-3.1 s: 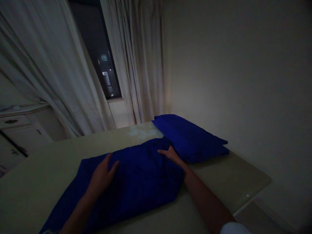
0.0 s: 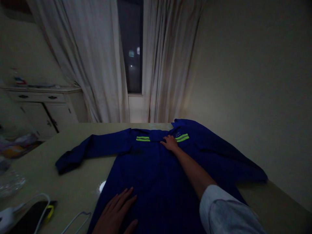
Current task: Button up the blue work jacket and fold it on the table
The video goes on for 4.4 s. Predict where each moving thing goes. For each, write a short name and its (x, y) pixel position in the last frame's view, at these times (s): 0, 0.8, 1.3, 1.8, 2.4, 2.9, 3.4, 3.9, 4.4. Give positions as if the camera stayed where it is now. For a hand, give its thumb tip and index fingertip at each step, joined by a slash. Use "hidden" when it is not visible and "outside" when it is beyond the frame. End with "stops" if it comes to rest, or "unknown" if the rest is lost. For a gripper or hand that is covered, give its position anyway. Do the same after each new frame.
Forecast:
blue work jacket with neon stripes: (158, 179) (158, 175) (161, 170) (162, 177) (168, 188) (169, 198) (170, 197) (174, 202) (173, 200)
right hand: (161, 142)/(163, 138) (158, 136)/(161, 136) (159, 134)/(160, 135) (166, 130)/(164, 134) outside outside outside outside (171, 181)/(170, 175)

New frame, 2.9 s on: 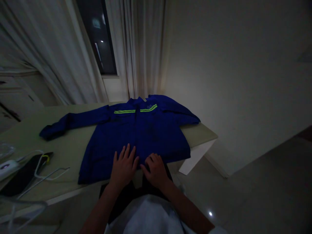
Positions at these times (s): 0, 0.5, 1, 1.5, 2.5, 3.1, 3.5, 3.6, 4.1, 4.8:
blue work jacket with neon stripes: (136, 135) (137, 135) (139, 137) (141, 139) (141, 136) (143, 138) (145, 139) (145, 140) (145, 138) (142, 138)
left hand: (136, 157)/(135, 148) (135, 157)/(135, 148) (136, 158)/(136, 148) (144, 138)/(150, 135) (148, 135)/(151, 132) (141, 132)/(140, 126) (140, 133)/(139, 129) (137, 127)/(138, 125) (137, 122)/(139, 119) (141, 129)/(144, 126)
right hand: (141, 166)/(144, 165) (142, 160)/(144, 165) (167, 152)/(169, 160) (140, 130)/(141, 129) (139, 113)/(138, 113) (140, 117)/(139, 117) (140, 119)/(139, 120) (140, 119)/(139, 120) (141, 121)/(140, 122) (156, 173)/(154, 174)

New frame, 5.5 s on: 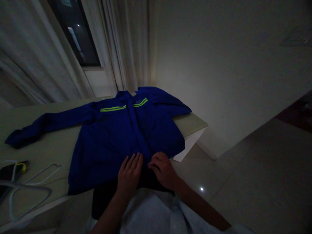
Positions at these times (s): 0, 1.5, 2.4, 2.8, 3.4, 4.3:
left hand: (136, 166)/(142, 156) (141, 167)/(144, 163) (139, 167)/(143, 164) (140, 171)/(145, 166) (137, 178)/(143, 173) (143, 176)/(142, 190)
right hand: (149, 165)/(148, 166) (150, 167)/(145, 165) (148, 168)/(144, 166) (148, 168)/(144, 166) (143, 166)/(142, 167) (144, 168)/(143, 170)

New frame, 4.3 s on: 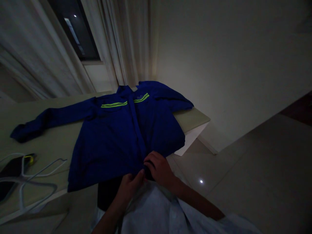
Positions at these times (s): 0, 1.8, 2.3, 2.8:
blue work jacket with neon stripes: (135, 129) (131, 134) (133, 135) hidden
right hand: (145, 162)/(144, 163) (129, 103)/(130, 103) (130, 102)/(130, 101) (135, 125)/(136, 122)

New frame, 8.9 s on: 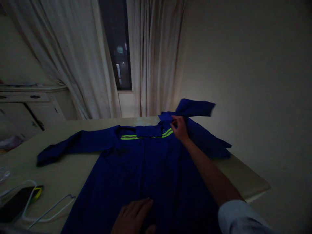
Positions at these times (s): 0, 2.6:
blue work jacket with neon stripes: (146, 175) (148, 169)
right hand: (175, 125)/(175, 117) (177, 131)/(178, 130)

